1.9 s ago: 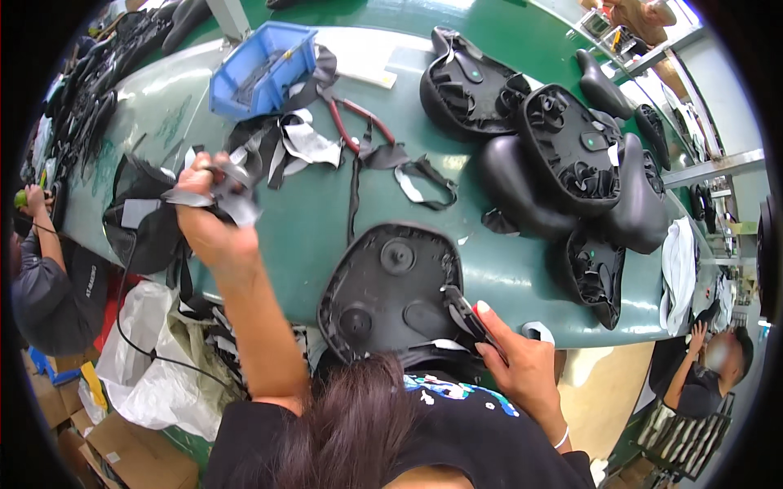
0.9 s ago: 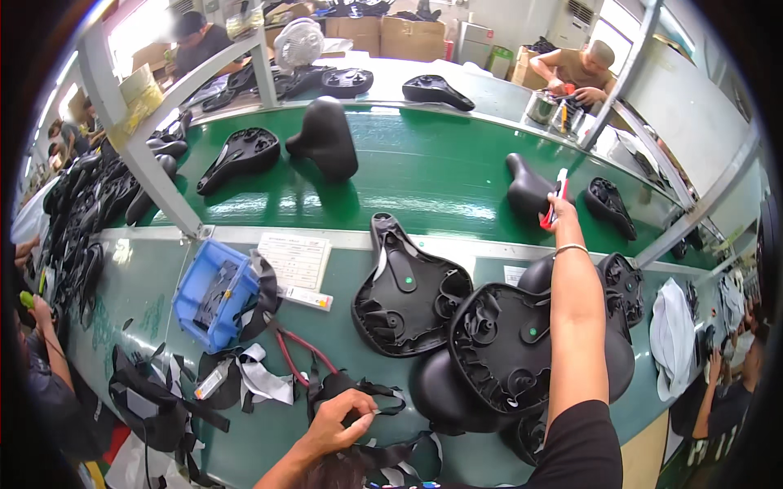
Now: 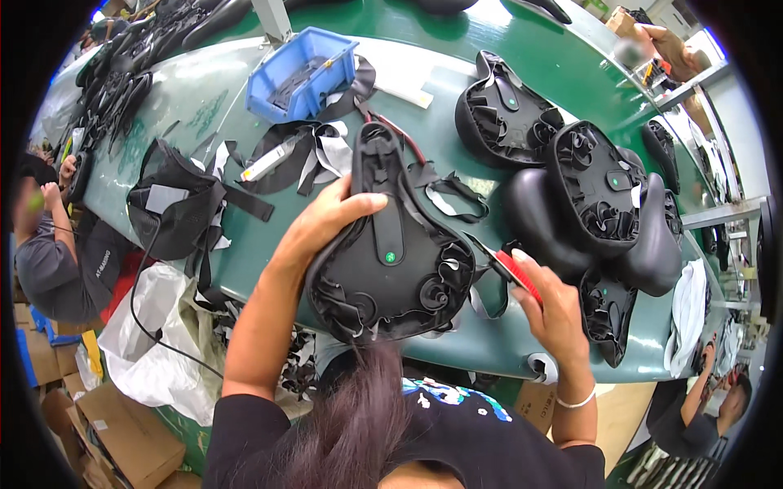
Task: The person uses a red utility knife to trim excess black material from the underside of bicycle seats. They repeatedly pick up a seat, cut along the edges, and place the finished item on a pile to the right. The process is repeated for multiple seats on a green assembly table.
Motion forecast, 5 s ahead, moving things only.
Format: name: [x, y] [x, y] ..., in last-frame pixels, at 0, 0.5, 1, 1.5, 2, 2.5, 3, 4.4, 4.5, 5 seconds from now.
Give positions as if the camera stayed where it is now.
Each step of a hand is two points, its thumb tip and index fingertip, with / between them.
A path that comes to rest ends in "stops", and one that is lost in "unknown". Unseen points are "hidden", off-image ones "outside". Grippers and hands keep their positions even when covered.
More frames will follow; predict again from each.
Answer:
red utility knife: [511, 273] [476, 309] [528, 212] [479, 263] [484, 268] [463, 261] [474, 252] [485, 251] [492, 233] [495, 280]
black bicycle seat: [389, 251] [394, 264] [387, 275] [391, 282] [387, 280] [384, 272] [390, 258] [398, 242] [416, 275] [413, 298]
black and white trim strip: hidden hidden hidden hidden hidden hidden hidden [339, 178] [342, 231] [404, 245]
left hand: [380, 199]/[387, 182] [379, 206]/[376, 203] [337, 242]/[304, 219] [441, 253]/[422, 259] [435, 223]/[420, 213] [440, 209]/[429, 215] [397, 182]/[380, 171] [342, 170]/[352, 165] [338, 201]/[357, 199] [393, 255]/[381, 229]
right hand: [505, 297]/[507, 256] [482, 340]/[487, 304] [493, 250]/[508, 210] [509, 294]/[501, 255] [494, 294]/[490, 255] [477, 296]/[475, 253] [490, 285]/[482, 243] [506, 283]/[495, 244] [514, 257]/[495, 222] [516, 307]/[505, 267]

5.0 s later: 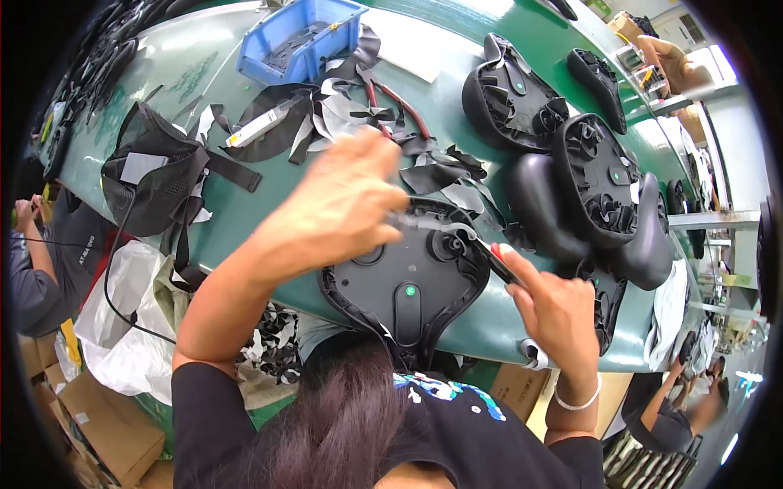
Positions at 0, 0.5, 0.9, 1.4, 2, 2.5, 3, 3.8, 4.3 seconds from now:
red utility knife: [497, 263] [488, 330] [659, 217] [587, 70] [583, 46] [518, 238] [472, 277] [503, 224] [475, 283]
black bicycle seat: [407, 279] [407, 279] [427, 84] outside outside outside outside hidden hidden
black bicycle seat: [597, 86] [597, 86] [597, 86] [575, 59] [521, 7] [396, 216] [390, 226] [390, 260] [404, 265]
black and white trim strip: [410, 222] [243, 105] [439, 213] hidden hidden hidden hidden hidden hidden
left hand: [394, 233]/[382, 205] [248, 91]/[270, 102] [367, 97]/[377, 103] [466, 194]/[449, 199] [429, 136]/[433, 159] [378, 153]/[393, 151] [381, 180]/[381, 166] [454, 235]/[443, 216] [335, 132]/[354, 151]
right hand: [516, 291]/[508, 250] [487, 349]/[499, 313] [634, 210]/[651, 197] [572, 52]/[574, 58] [570, 45]/[565, 50] [510, 253]/[517, 217] [477, 308]/[484, 267] [486, 254]/[504, 205] [487, 310]/[491, 271]

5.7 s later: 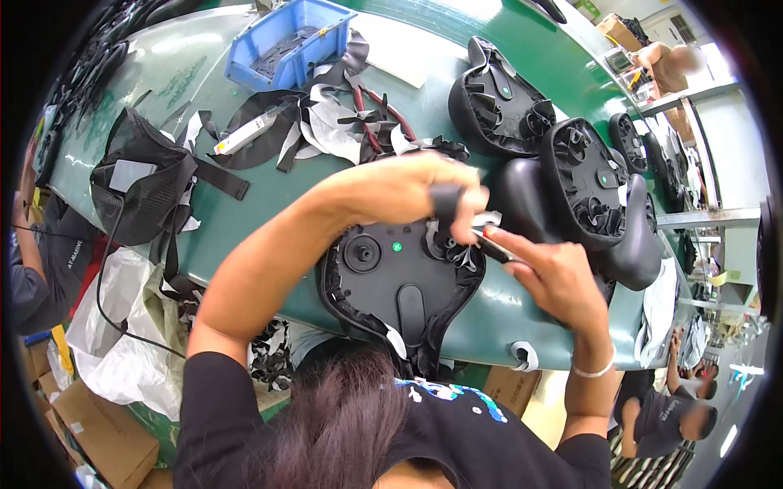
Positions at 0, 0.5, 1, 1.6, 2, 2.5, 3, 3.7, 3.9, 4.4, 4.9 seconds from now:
red utility knife: [493, 247] [460, 352] [684, 190] [591, 107] [612, 51] [485, 276] [468, 293] [488, 228] [503, 259] [474, 255] [467, 216]
black bicycle seat: [401, 279] [398, 286] [418, 12] outside outside outside hidden hidden hidden hidden hidden
black bicycle seat: [628, 142] [628, 142] [628, 142] [611, 124] [572, 50] [377, 235] [378, 244] [358, 259] [371, 268] [376, 249] [403, 263]
black and white trim strip: [447, 205] [160, 176] [422, 173] [418, 180] [438, 190] hidden hidden hidden hidden hidden hidden
black and white trim strip: hidden hidden hidden hidden hidden hidden hidden hidden [448, 226] [442, 159] [370, 194]
left hand: [468, 199]/[453, 210] [167, 136]/[197, 148] [397, 188]/[416, 162] [451, 208]/[446, 206] [440, 159]/[444, 163] [384, 187]/[371, 161] [385, 187]/[373, 173] [413, 254]/[417, 215] [437, 229]/[417, 233] [423, 194]/[422, 175] [336, 167]/[379, 187]
right hand: [512, 273]/[496, 229] [459, 370]/[473, 326] [669, 178]/[676, 174] [596, 122]/[602, 115] [601, 78]/[604, 57] [480, 302]/[488, 263] [472, 324]/[475, 287] [459, 254]/[483, 214] [498, 276]/[503, 236] [480, 280]/[485, 238] [498, 236]/[477, 204]

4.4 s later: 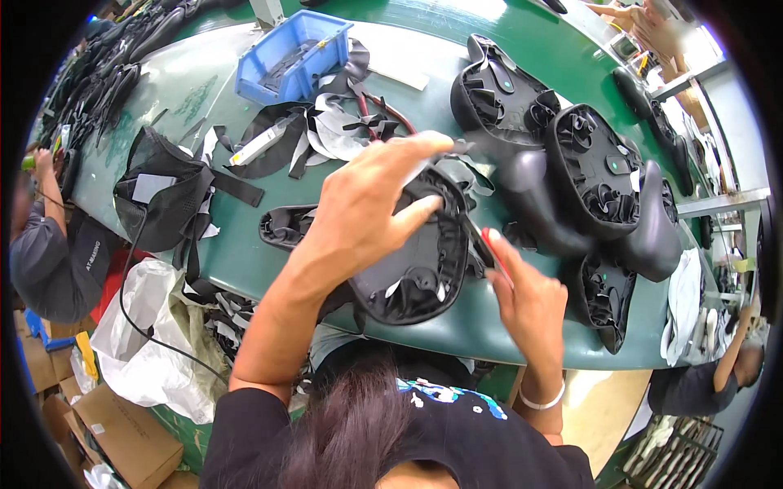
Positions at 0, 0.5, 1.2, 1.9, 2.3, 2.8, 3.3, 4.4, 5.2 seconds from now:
red utility knife: [486, 251] [476, 211] [498, 231] [607, 279] [676, 93] [611, 76] outside [477, 280] [515, 175]
black bicycle seat: [394, 251] [422, 265] [417, 278] [386, 284] outside outside outside hidden hidden
black bicycle seat: [630, 92] [630, 92] [630, 92] [630, 92] [630, 92] [593, 39] outside [386, 232] [405, 261]
black and white trim strip: [440, 153] [374, 192] [392, 229] [378, 218] [435, 247] [444, 231] [453, 216] hidden hidden
left hand: [426, 190]/[424, 170] [339, 167]/[384, 185] [443, 183]/[439, 191] [382, 216]/[380, 205] [480, 234]/[488, 216] [471, 238]/[469, 230] [444, 156]/[454, 152] [385, 167]/[386, 164] [339, 249]/[279, 208]
right hand: [493, 276]/[496, 232] [508, 230]/[484, 198] [505, 250]/[481, 214] [585, 285]/[603, 267] [661, 78]/[665, 78] [606, 61]/[606, 67] [558, 13]/outside [483, 312]/[483, 272] [504, 194]/[511, 167]

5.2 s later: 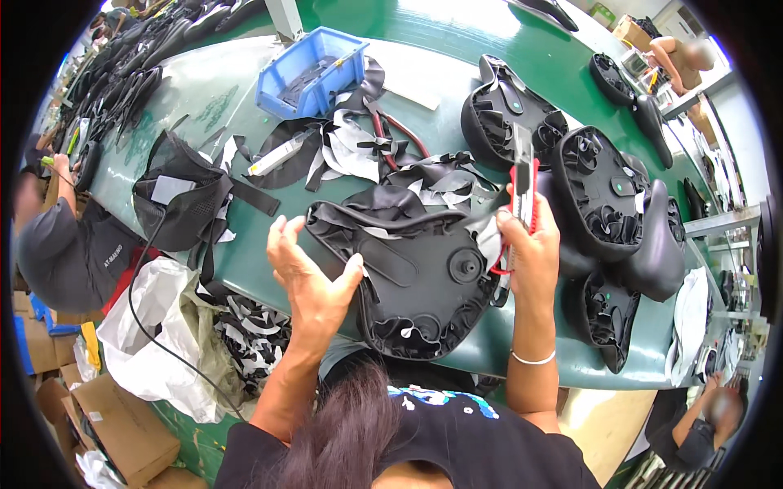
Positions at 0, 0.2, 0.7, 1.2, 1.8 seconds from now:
red utility knife: [521, 196] [545, 211] [500, 276] [516, 274] [492, 294]
black bicycle seat: [414, 275] [418, 281] [415, 285] [413, 266] [418, 258]
left hand: [351, 260]/[296, 218] [410, 261]/[399, 213] [476, 221]/[465, 225] [449, 219]/[461, 201] [412, 138]/[426, 158]
right hand: [510, 213]/[518, 188] [519, 234]/[532, 203] [514, 313]/[512, 272] [514, 290]/[518, 250] [502, 320]/[503, 282]

